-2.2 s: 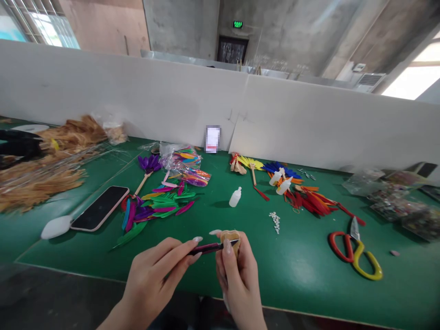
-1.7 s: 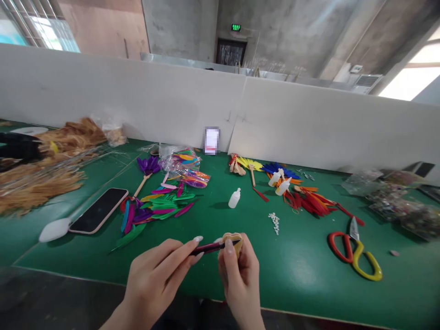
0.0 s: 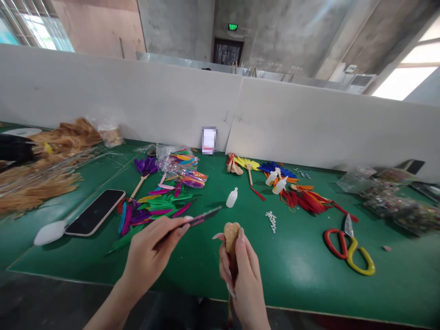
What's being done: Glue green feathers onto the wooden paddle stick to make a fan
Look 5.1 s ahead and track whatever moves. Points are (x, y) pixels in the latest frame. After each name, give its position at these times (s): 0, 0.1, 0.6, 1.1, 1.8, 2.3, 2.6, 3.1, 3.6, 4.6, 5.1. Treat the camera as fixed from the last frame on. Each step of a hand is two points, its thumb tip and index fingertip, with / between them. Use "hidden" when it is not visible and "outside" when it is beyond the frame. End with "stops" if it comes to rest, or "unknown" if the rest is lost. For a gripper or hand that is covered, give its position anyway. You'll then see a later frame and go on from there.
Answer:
pink craft knife: (193, 223) (197, 238) (202, 234) (193, 213) (195, 218) (198, 230) (204, 245) (175, 244) (153, 244) (325, 307) (224, 228)
wooden paddle stick with red tassel: (232, 237) (232, 238) (232, 236) (233, 237) (214, 248) (249, 239) (245, 241) (264, 246) (253, 267) hidden hidden
left hand: (181, 227)/(188, 222) (187, 242)/(197, 236) (193, 240)/(203, 232) (185, 217)/(190, 211) (188, 226)/(195, 217) (189, 238)/(195, 231) (195, 250)/(202, 240) (169, 254)/(173, 243) (163, 245)/(170, 237) (330, 308)/(347, 327) (231, 237)/(236, 234)
right hand: (240, 231)/(217, 237) (241, 230)/(219, 230) (241, 228)/(223, 242) (240, 232)/(220, 235) (227, 237)/(214, 237) (234, 235)/(230, 228) (214, 242)/(216, 236) (239, 237)/(241, 248) (240, 264)/(236, 259) unknown

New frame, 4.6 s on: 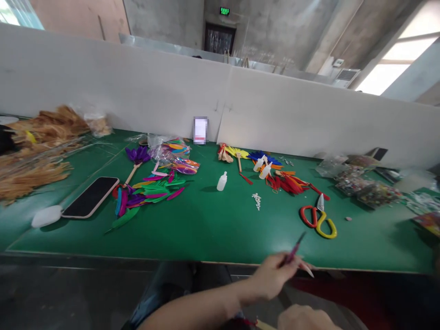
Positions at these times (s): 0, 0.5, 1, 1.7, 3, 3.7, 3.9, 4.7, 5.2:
pink craft knife: (291, 255) (214, 206) (228, 229) (183, 210) (197, 238) (203, 236) (202, 237) (205, 233) (204, 237)
wooden paddle stick with red tassel: hidden hidden hidden (229, 245) (233, 262) stops
left hand: (294, 254)/(306, 267) (220, 212)/(225, 210) (236, 223)/(245, 230) (184, 204)/(189, 202) (188, 243)/(198, 233) (192, 239)/(203, 232) (192, 239)/(203, 232) (192, 240)/(204, 231) (195, 242)/(204, 232)

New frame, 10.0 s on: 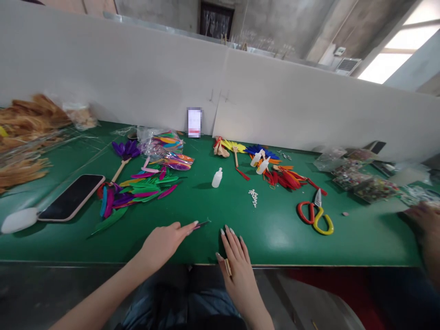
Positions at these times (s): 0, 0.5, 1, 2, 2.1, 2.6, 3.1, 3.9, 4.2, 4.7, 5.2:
pink craft knife: (195, 228) (189, 226) (172, 225) (179, 228) (178, 227) (184, 205) (182, 196) stops
wooden paddle stick with red tassel: (228, 268) (226, 266) (210, 240) (320, 323) (304, 306) (281, 287) (220, 223) (203, 211) (206, 210) (211, 204) (211, 202)
left hand: (187, 238)/(198, 227) (181, 232)/(191, 221) (167, 231)/(175, 220) (175, 233)/(182, 223) (174, 233)/(181, 223) (183, 208)/(185, 203) (204, 241)/(205, 219) (193, 240)/(200, 235) (197, 236)/(204, 232) (205, 231)/(213, 232) (206, 228)/(211, 233)
right hand: (220, 256)/(222, 232) (218, 255)/(220, 231) (203, 236)/(207, 213) (300, 309)/(296, 298) (290, 298)/(293, 301) (262, 272)/(257, 265) (214, 204)/(195, 211) (193, 229)/(201, 194) (202, 224)/(202, 197) (226, 200)/(207, 200) (208, 195)/(206, 189)

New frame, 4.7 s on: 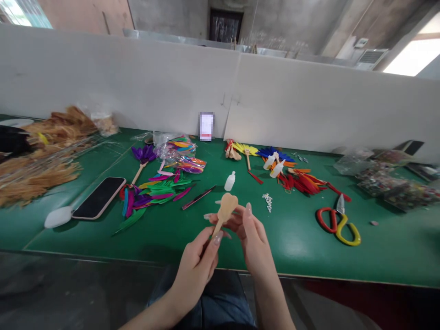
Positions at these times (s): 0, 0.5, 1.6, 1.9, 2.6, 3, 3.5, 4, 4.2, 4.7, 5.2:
wooden paddle stick with red tassel: (227, 208) (228, 206) (228, 215) (228, 220) (229, 225) (231, 225) (230, 223) (231, 212) (223, 214) (217, 207) (217, 207)
left hand: (222, 235)/(229, 236) (223, 232)/(227, 237) (226, 222)/(234, 208) (226, 226)/(236, 211) (230, 232)/(239, 229) (232, 231)/(240, 227) (232, 221)/(240, 227) (230, 204)/(233, 211) (221, 200)/(224, 209) (210, 196)/(211, 189) (225, 219)/(222, 198)
right hand: (243, 205)/(224, 204) (225, 199)/(222, 193) (235, 219)/(239, 192) (234, 223)/(233, 201) (236, 229)/(236, 209) (236, 232)/(235, 213) (235, 234)/(235, 216) (233, 214)/(238, 194) (225, 209)/(229, 193) (224, 190)/(235, 177) (233, 179)/(223, 178)

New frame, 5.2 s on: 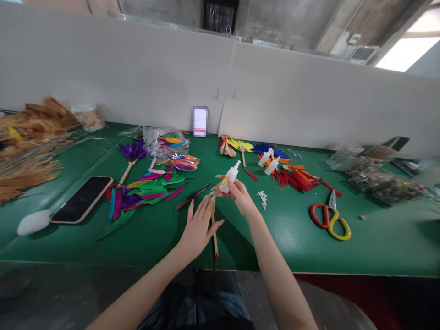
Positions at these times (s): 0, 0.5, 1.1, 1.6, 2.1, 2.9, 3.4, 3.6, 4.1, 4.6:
small white glue bottle: (230, 179) (221, 192) (216, 186) stops
left hand: (219, 220)/(216, 198) (212, 201)/(220, 187) (216, 195)/(217, 187) (225, 194)/(227, 178) (224, 193)/(226, 183) (225, 189)/(225, 183) (221, 190)/(222, 183) stops
right hand: (228, 178)/(217, 177) (225, 185)/(225, 206) (212, 189)/(213, 184) (218, 191)/(215, 184) (220, 191)/(216, 186) (222, 188)/(220, 189) (219, 189)/(217, 189) (219, 189)/(217, 190) (219, 189)/(217, 188) (217, 191)/(217, 192)

